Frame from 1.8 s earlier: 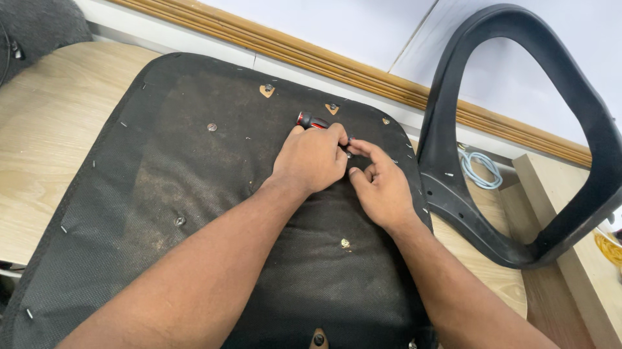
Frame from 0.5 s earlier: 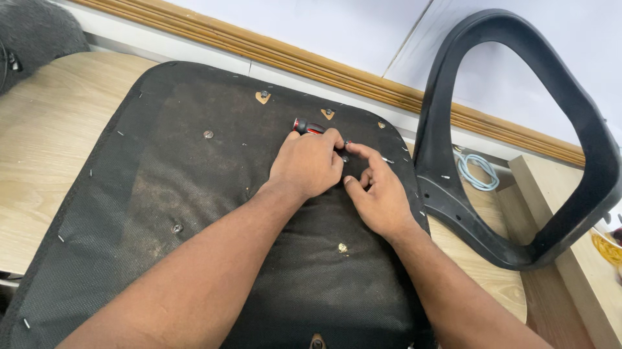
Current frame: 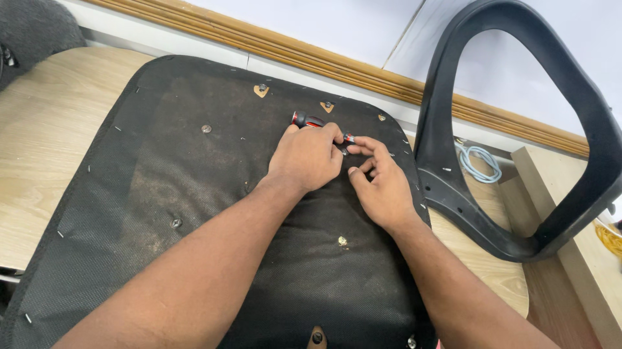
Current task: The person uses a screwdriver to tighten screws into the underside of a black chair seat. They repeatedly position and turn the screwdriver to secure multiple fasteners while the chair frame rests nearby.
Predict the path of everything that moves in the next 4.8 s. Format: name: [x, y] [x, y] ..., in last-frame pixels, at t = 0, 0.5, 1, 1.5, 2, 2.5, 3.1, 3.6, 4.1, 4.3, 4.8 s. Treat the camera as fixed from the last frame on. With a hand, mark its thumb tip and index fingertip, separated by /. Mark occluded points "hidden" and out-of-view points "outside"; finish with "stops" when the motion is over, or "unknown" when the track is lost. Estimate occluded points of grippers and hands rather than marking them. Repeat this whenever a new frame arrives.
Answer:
right hand: [353, 173]/[358, 141] [359, 168]/[364, 145] [355, 172]/[360, 144] [352, 172]/[357, 146] [351, 178]/[359, 143] [353, 178]/[360, 142] [356, 170]/[363, 137] [353, 173]/[358, 145] [344, 157]/[349, 137] stops

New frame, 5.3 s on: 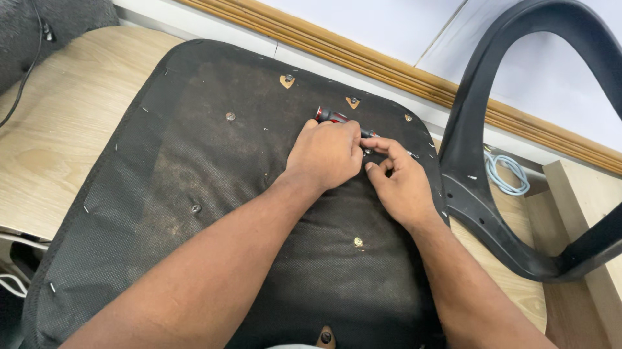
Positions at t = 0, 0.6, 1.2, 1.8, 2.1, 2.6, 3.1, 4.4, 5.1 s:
right hand: [367, 167]/[366, 141] [369, 151]/[366, 142] [360, 153]/[367, 141] [365, 154]/[369, 137] [367, 152]/[372, 136] [363, 152]/[377, 138] [365, 151]/[378, 138] [367, 149]/[382, 139] [364, 149]/[371, 142]

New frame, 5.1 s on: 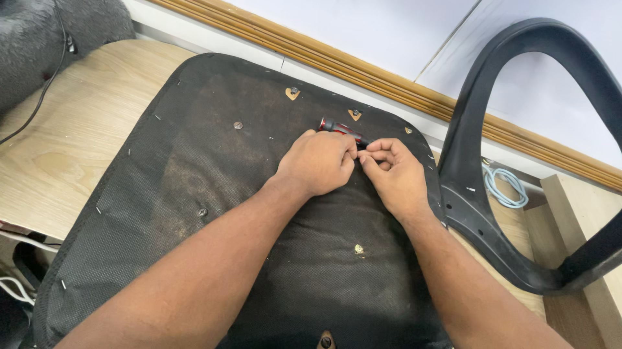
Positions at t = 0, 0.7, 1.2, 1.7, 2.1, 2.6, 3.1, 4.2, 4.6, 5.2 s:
right hand: [362, 160]/[370, 153] [369, 157]/[376, 149] [372, 158]/[378, 147] [371, 159]/[381, 147] [374, 155]/[377, 143] [379, 160]/[385, 145] [371, 162]/[383, 147] [365, 160]/[379, 140] [365, 163]/[381, 142] [371, 157]/[381, 138]

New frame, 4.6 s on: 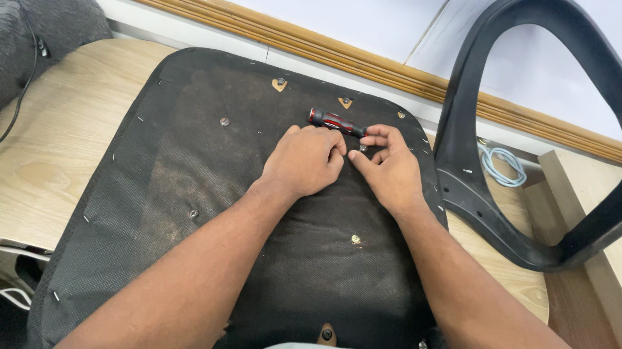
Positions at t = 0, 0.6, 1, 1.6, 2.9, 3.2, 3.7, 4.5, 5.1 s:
red and black screwdriver: [341, 125] [341, 125] [341, 125] [341, 125] [460, 111] [472, 143] [452, 124] [445, 115] [440, 115]
left hand: [337, 153]/[337, 155] [336, 153]/[337, 155] [336, 153]/[337, 155] [339, 150]/[344, 146] [367, 156]/[357, 147] [366, 156]/[361, 154] [368, 157]/[357, 150] [366, 157]/[355, 150] [364, 154]/[354, 149]
right hand: [354, 158]/[370, 135] [359, 151]/[369, 131] [361, 150]/[371, 132] [375, 146]/[387, 124] [414, 109]/[414, 137] [431, 115]/[410, 126] [421, 112]/[398, 128] [399, 123]/[394, 124] [396, 127]/[389, 129]

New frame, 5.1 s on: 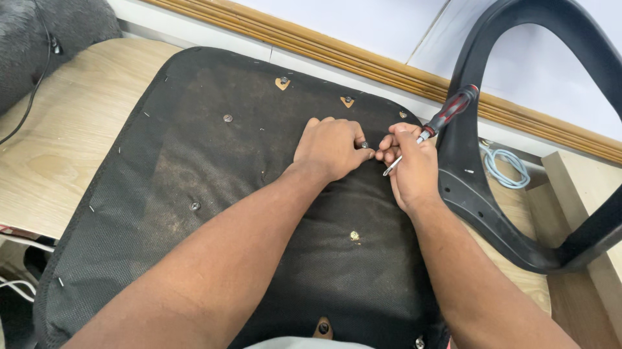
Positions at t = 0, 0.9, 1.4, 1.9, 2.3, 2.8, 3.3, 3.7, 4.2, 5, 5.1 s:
red and black screwdriver: [444, 116] [371, 112] [356, 116] [346, 115] stops
left hand: [368, 154]/[358, 149] [364, 151]/[362, 148] [365, 151]/[360, 147] [365, 150]/[357, 149] [362, 148]/[355, 146] [360, 149]/[358, 146] [360, 146]/[357, 145] [361, 145]/[357, 144] [355, 142]/[355, 142] stops
right hand: [401, 127]/[393, 129] [371, 138]/[378, 127] [372, 144]/[377, 126] [373, 144]/[376, 136] [364, 145]/[364, 139] [370, 142]/[370, 140] [364, 147]/[368, 140] [365, 145]/[368, 139] [379, 146]/[378, 132] [362, 150]/[372, 138] [362, 149]/[371, 135]

